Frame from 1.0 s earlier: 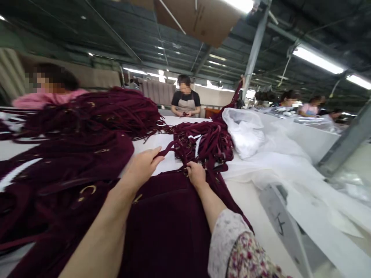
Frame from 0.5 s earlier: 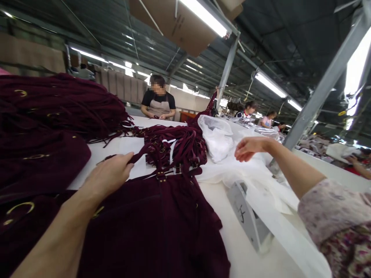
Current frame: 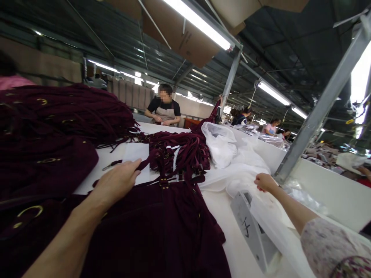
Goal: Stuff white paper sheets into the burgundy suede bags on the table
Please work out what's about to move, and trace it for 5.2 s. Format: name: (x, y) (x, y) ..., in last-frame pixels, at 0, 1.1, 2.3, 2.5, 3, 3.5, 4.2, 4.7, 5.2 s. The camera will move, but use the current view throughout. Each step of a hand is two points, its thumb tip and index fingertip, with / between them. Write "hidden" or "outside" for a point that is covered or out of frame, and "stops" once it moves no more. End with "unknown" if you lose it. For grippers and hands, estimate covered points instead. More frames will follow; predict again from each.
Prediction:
stack of burgundy suede bags: (154, 230) (127, 254) (138, 249) (140, 249) (129, 254) (124, 257) stops
small white paper tie strip: hidden (156, 167) (168, 161) (165, 157) (153, 151) (157, 153) (160, 155) (162, 156) (161, 161)
left hand: (139, 170)/(141, 161) (128, 175)/(127, 161) (150, 173)/(153, 172) (149, 175)/(152, 169) (129, 165)/(125, 153) (126, 163)/(129, 167) (120, 165)/(127, 161) (120, 167)/(128, 164) (121, 167)/(129, 164)
right hand: (253, 179)/(255, 183) (134, 182)/(142, 180) (144, 195)/(139, 188) (150, 193)/(147, 188) (133, 177)/(139, 168) (122, 168)/(128, 164) (123, 167)/(138, 154) (124, 167)/(138, 154) (126, 160)/(130, 161)

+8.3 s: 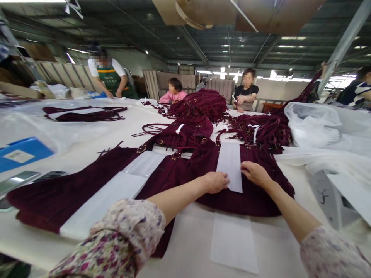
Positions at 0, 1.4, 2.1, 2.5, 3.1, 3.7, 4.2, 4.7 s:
stack of burgundy suede bags: (243, 178) (239, 174) (239, 175) (238, 169) (238, 160) (238, 157) stops
long white paper sheet: (230, 167) (232, 227) stops
left hand: (227, 187)/(227, 186) (216, 195)/(218, 187) (220, 214)/(221, 192) (220, 186)/(225, 183) (225, 168)/(224, 167) (238, 164)/(233, 164) (236, 161)/(232, 160) (239, 163)/(233, 159)
right hand: (243, 171)/(241, 172) (246, 205)/(239, 190) (244, 216)/(239, 196) (242, 191)/(241, 186) (234, 170)/(237, 170) (237, 161)/(241, 163) (238, 160)/(243, 161) (246, 166)/(254, 165)

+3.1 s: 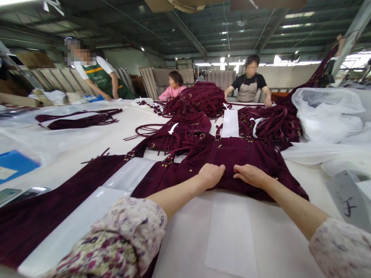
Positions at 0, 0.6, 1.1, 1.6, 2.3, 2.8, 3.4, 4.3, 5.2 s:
left hand: (224, 173)/(223, 171) (239, 169)/(233, 168) (236, 163)/(232, 163) (240, 166)/(233, 161) (240, 179)/(238, 180) (237, 188)/(244, 181) (242, 186)/(259, 178) (243, 185)/(262, 181) (250, 194)/(263, 186)
right hand: (235, 175)/(238, 174) (238, 165)/(242, 166) (239, 162)/(245, 162) (249, 168)/(258, 166) (267, 182)/(255, 177) (280, 196)/(264, 186) (284, 167)/(280, 167) (288, 177)/(300, 184) (263, 181)/(265, 167)

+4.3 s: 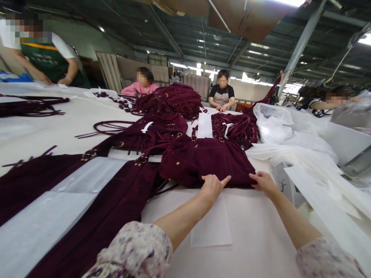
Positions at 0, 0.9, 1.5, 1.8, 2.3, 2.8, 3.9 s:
stack of burgundy suede bags: (209, 161) (211, 164) (211, 165) (220, 167) (220, 169) (220, 167) (216, 167)
left hand: (215, 182)/(231, 176) (221, 189)/(231, 181) (205, 188)/(209, 179) (169, 183)/(160, 176) (164, 177)/(162, 168) (173, 178)/(163, 166) (187, 174)/(189, 164)
right hand: (249, 171)/(256, 176) (231, 177)/(233, 165) (202, 172)/(196, 173) (201, 183)/(195, 171) (198, 181)/(191, 171) (199, 180)/(189, 176) (198, 195)/(181, 194)

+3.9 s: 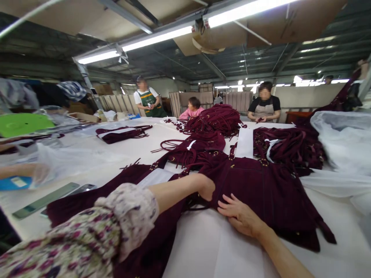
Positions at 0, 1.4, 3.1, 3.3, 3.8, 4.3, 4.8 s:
stack of burgundy suede bags: (255, 192) (251, 188) (239, 185) stops
long white paper sheet: (239, 253) (239, 253) (232, 141) (233, 143) (237, 140) stops
left hand: (223, 192)/(226, 181) (225, 187)/(225, 179) (251, 199)/(251, 201) unknown
right hand: (234, 219)/(216, 212) (257, 210)/(261, 195) (246, 151)/(245, 155) (246, 152)/(247, 156) (247, 144)/(251, 146) (254, 157)/(254, 157) (247, 149)/(250, 150)

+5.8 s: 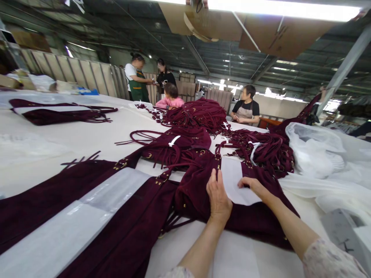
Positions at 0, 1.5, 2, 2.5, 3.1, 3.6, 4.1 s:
long white paper sheet: (237, 182) (235, 191) (231, 191) (235, 193) (239, 195) (237, 200) (241, 203)
left hand: (226, 190)/(221, 172) (238, 234)/(239, 211) (234, 226)/(234, 212) (234, 225)/(236, 212) (241, 232)/(242, 211) (238, 231)/(241, 210) (243, 238)/(245, 215)
right hand: (242, 188)/(241, 189) (250, 232)/(239, 221) unknown

